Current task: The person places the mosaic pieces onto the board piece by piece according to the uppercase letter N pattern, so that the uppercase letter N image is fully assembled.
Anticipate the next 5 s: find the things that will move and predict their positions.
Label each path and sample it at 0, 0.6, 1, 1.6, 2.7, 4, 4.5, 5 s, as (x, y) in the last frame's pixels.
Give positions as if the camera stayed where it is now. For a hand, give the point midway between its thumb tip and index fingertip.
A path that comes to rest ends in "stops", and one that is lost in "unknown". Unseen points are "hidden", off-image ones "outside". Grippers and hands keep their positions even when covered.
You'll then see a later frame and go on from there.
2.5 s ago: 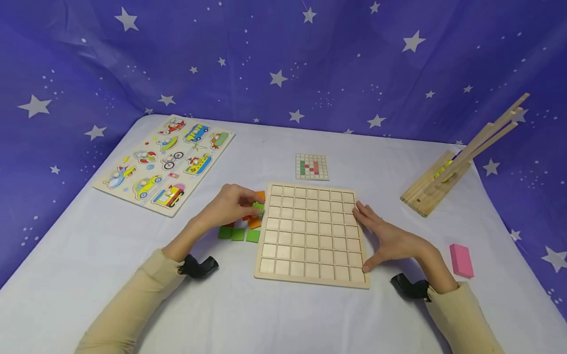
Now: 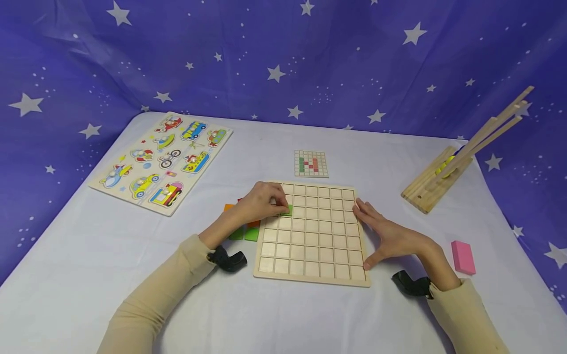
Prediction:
green square tile: (223, 231) (223, 231) (223, 231) (225, 233) (256, 213) (285, 223) stops
left hand: (287, 212) (286, 210) (253, 198) (221, 235) (256, 214) (287, 223) stops

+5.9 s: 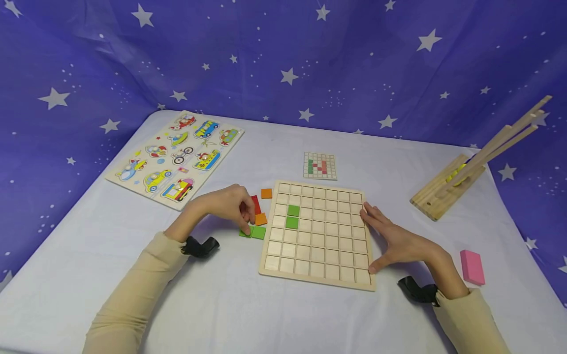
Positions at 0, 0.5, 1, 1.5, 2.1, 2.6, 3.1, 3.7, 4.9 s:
green square tile: (245, 232) (248, 232) (251, 218) (259, 212) (282, 224) (291, 234) stops
left hand: (249, 229) (242, 234) (248, 222) (258, 213) (281, 224) (291, 234) (291, 236) (288, 236) (256, 235)

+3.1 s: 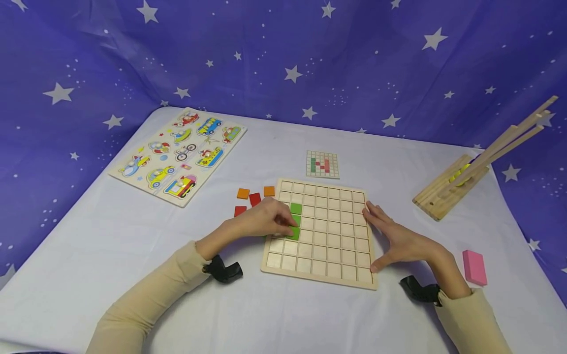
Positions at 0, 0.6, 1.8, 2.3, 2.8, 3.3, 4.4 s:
green square tile: hidden hidden (262, 231) (261, 233) (264, 215) (268, 207) (289, 235)
left hand: (294, 234) (291, 234) (259, 232) (257, 234) (263, 217) (268, 209) (287, 235)

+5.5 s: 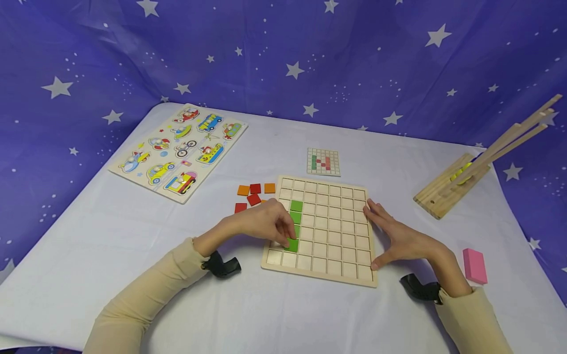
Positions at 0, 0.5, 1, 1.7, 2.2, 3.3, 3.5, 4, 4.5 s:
red square tile: (255, 189) (255, 189) (255, 189) (255, 188) (255, 188) (256, 181) (263, 182) (288, 198) (307, 214)
left hand: (290, 247) (290, 246) (287, 249) (260, 191) (252, 186) (253, 181) (260, 182) (285, 198) (305, 214)

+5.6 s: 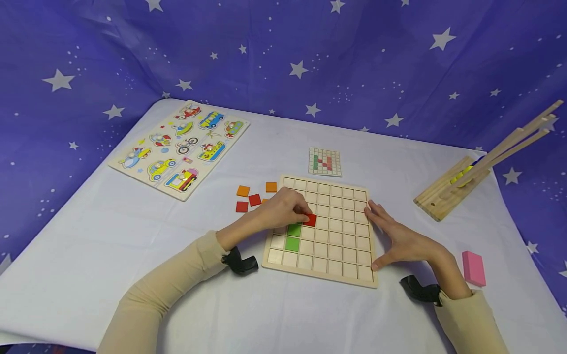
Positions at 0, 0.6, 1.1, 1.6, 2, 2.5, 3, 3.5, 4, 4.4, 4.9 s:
red square tile: (255, 200) (255, 200) (255, 200) (255, 200) (255, 199) (254, 200) (255, 183) (254, 182) (261, 185) (282, 196) (313, 218)
left hand: (309, 219) (309, 220) (304, 211) (266, 189) (254, 198) (252, 201) (254, 183) (254, 181) (263, 184) (284, 195) (314, 217)

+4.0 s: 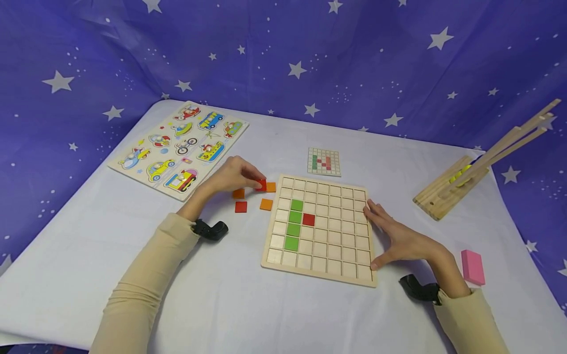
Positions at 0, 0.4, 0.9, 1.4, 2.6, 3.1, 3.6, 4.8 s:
red square tile: (260, 185) (281, 195) (312, 218) (319, 227) (322, 235) stops
left hand: (262, 184) (283, 195) (313, 217) (320, 225) (323, 236) (322, 235) (319, 233) (250, 204)

